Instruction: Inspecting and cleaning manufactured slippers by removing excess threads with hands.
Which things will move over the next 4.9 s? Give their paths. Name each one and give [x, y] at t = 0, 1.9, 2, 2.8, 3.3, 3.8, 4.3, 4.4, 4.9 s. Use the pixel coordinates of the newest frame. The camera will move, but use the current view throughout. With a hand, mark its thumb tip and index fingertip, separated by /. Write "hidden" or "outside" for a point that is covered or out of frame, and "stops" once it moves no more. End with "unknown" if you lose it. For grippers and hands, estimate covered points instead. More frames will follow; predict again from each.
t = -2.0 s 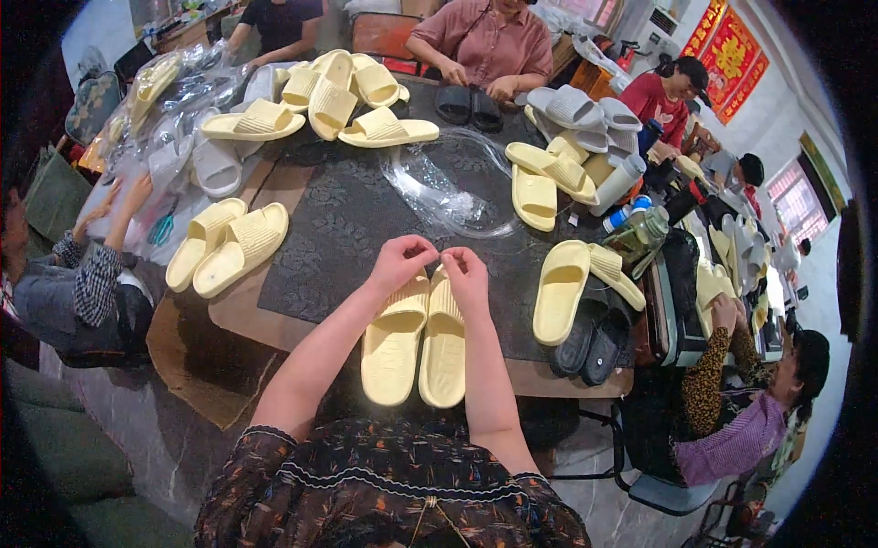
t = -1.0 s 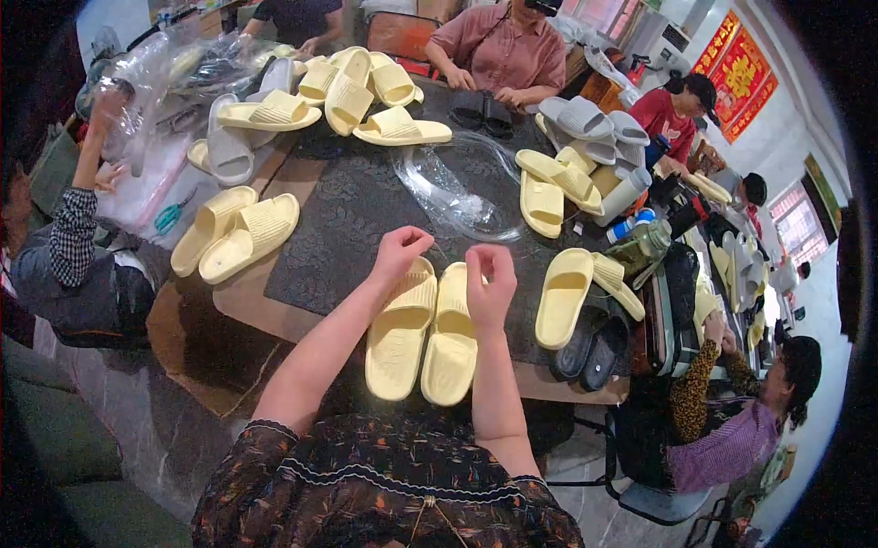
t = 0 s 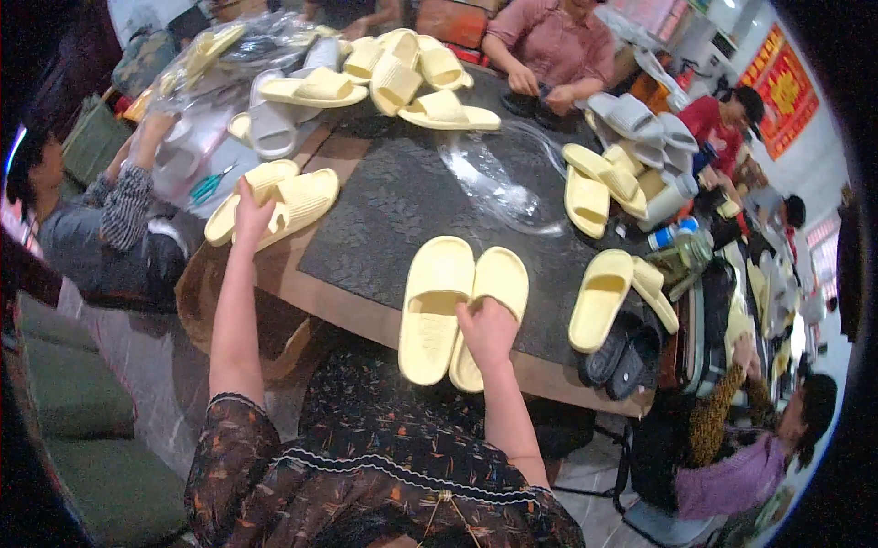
yellow slipper: [435, 310] [637, 321] stops
yellow slipper: [491, 312] [659, 349] stops
yellow slipper: [247, 200] [421, 303] stops
yellow slipper: [294, 205] [474, 322] stops
left hand: [290, 199]/[261, 171] [464, 225]/[468, 224] [464, 223]/[469, 224] [480, 236]/[476, 231] stops
right hand: [470, 307]/[485, 318] [491, 269]/[498, 269] [488, 264]/[496, 264] [490, 241]/[489, 243] stops

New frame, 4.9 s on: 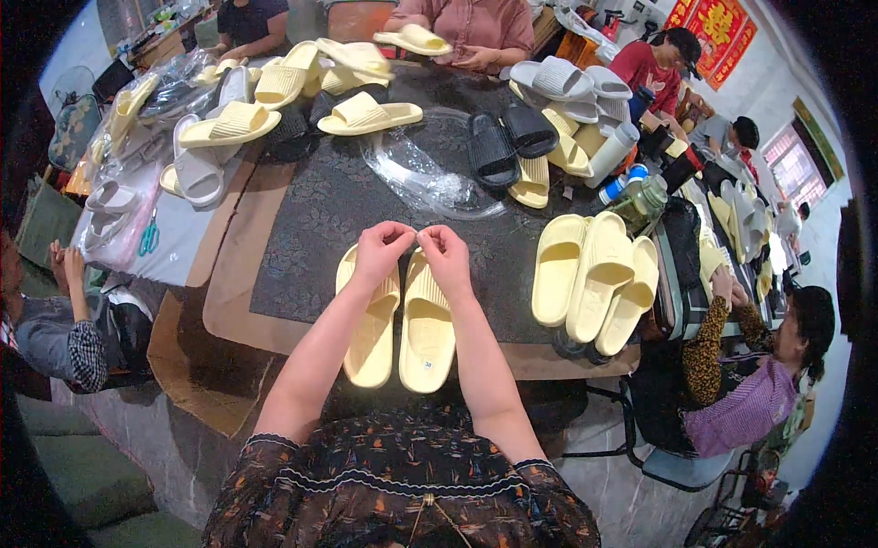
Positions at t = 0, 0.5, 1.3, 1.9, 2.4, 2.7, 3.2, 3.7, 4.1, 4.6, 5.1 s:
yellow slipper: [369, 319] [369, 319] [369, 319] [369, 319] [369, 316] [369, 314] [385, 321] [532, 304] [655, 257] [650, 267] [654, 274]
yellow slipper: [428, 322] [428, 322] [428, 322] [432, 313] [431, 312] [430, 310] [439, 307] [595, 273] [693, 244] [666, 256] [670, 268]
yellow slipper: [230, 126] [230, 126] [230, 126] [230, 126] [236, 131] [245, 183] [330, 266] [434, 297] stops
yellow slipper: [285, 75] [285, 75] [285, 75] [285, 75] [285, 75] [225, 105] [259, 252] [277, 246] [348, 292] [374, 304] [382, 307]
left hand: [412, 236]/[412, 234] [411, 238]/[410, 237] [415, 235]/[414, 234] [347, 170]/[330, 154] [247, 140]/[227, 129] [270, 182]/[263, 173] [353, 272]/[353, 256] [274, 247]/[259, 225] [337, 301]/[330, 265] [359, 312]/[353, 280] [397, 266]/[384, 246]
right hand: [422, 235]/[423, 238] [422, 239]/[424, 241] [426, 235]/[427, 237] [420, 308]/[426, 300] [397, 314]/[428, 322] [393, 313]/[427, 314] [405, 313]/[426, 311] [567, 313]/[580, 314] [678, 254]/[683, 263] [663, 261]/[679, 256] [441, 280]/[437, 252]

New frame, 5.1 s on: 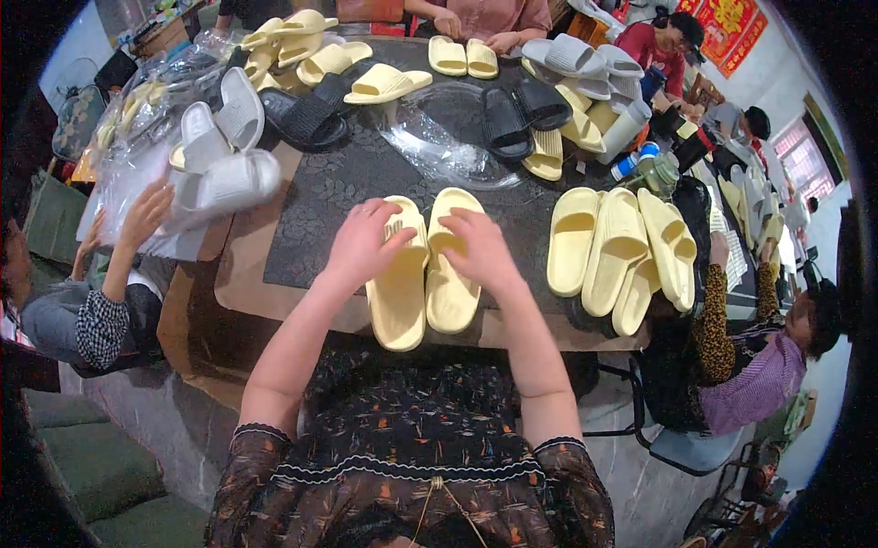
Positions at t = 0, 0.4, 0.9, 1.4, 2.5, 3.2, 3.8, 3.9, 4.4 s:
yellow slipper: [454, 260] [466, 275] [459, 280] stops
left hand: [411, 231]/[397, 212] [441, 213]/[436, 214] [425, 190]/[426, 185] [423, 192]/[424, 192] [420, 196]/[422, 192] [426, 201]/[427, 199] stops
right hand: [454, 247]/[450, 218] [469, 258]/[459, 238] [438, 204]/[441, 201] [443, 203]/[446, 202] [439, 206]/[443, 207] [442, 204]/[447, 203] [447, 202]/[451, 202] [444, 204]/[449, 203] [452, 205]/[455, 203]

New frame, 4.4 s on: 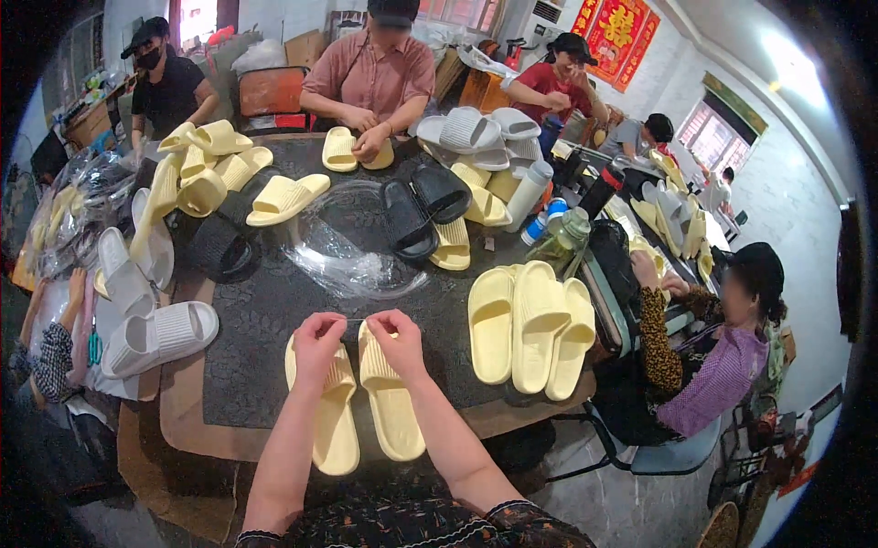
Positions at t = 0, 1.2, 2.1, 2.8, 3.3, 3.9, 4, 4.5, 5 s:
yellow slipper: [392, 392] [392, 392] [386, 383] [515, 350] [597, 309] [603, 318] stops
yellow slipper: [329, 408] [329, 408] [318, 398] [449, 368] [565, 290] [564, 297] stops
light gray slipper: [171, 333] [171, 333] [167, 342] [176, 364] [340, 363] [351, 360] [359, 370] [419, 403] [392, 426]
light gray slipper: [129, 352] [129, 352] [128, 359] [151, 360] [274, 394] [276, 384] [279, 396] [268, 407] [329, 418]
left hand: [345, 325]/[344, 322] [336, 322]/[335, 317] [197, 297]/[156, 293] [151, 343]/[155, 339] [308, 415]/[306, 396] [303, 389]/[270, 361] [307, 401]/[276, 371] [253, 409]/[244, 379] [345, 406]/[353, 365]
right hand: [368, 323]/[370, 320] [362, 321]/[366, 320] [339, 393]/[369, 385] [493, 366]/[505, 369] [590, 285]/[598, 293] [343, 377]/[374, 327] [328, 379]/[364, 331] [428, 390]/[436, 347] [396, 376]/[385, 344]

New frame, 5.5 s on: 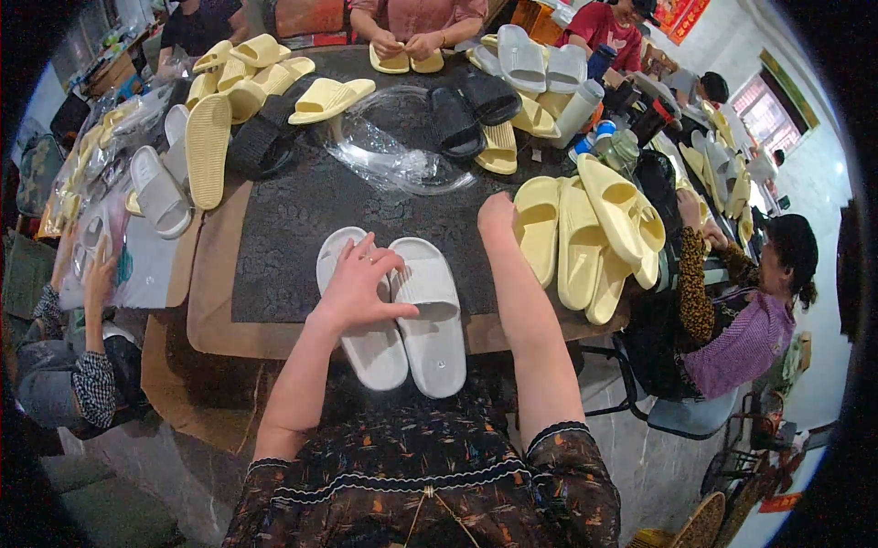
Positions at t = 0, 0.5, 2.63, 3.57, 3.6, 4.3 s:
light gray slipper: [362, 310] [357, 317] [349, 344] stops
thin clear plastic tie: hidden [515, 216] [364, 274] [505, 293] [501, 297] [424, 279]
left hand: [414, 312]/[399, 268] [414, 309]/[396, 271] [372, 245]/[363, 246] [356, 218]/[359, 218] [357, 219]/[360, 219] [439, 255]/[437, 249]
right hand: [495, 203]/[506, 201] [516, 211]/[517, 210] [359, 297]/[370, 301] [523, 294]/[519, 295] [525, 290]/[522, 293] [429, 291]/[427, 293]

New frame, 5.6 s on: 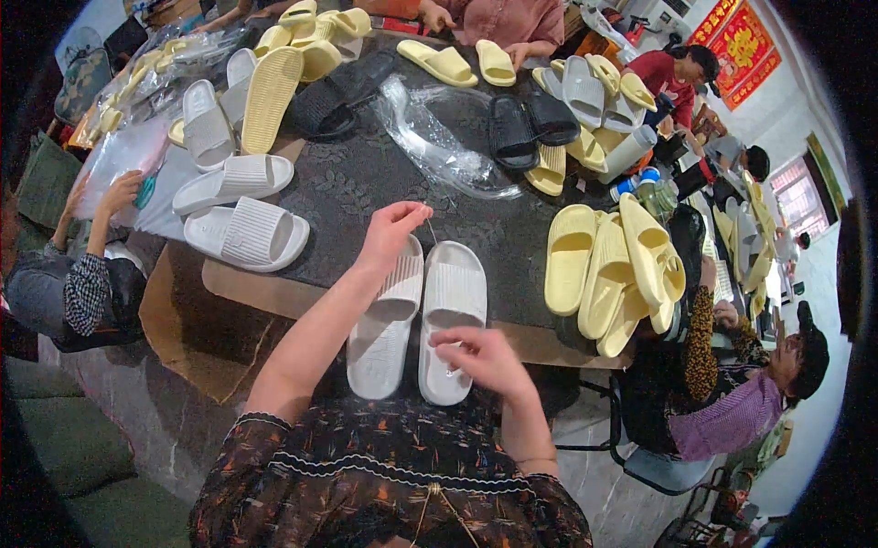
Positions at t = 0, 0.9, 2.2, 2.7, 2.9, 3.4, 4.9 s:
left hand: [423, 211]/[428, 210] [431, 216]/[434, 210] [432, 222]/[437, 214] [430, 223]/[434, 221] [432, 226]/[433, 227] stops
right hand: [444, 343]/[441, 330] [445, 228]/[444, 229] stops

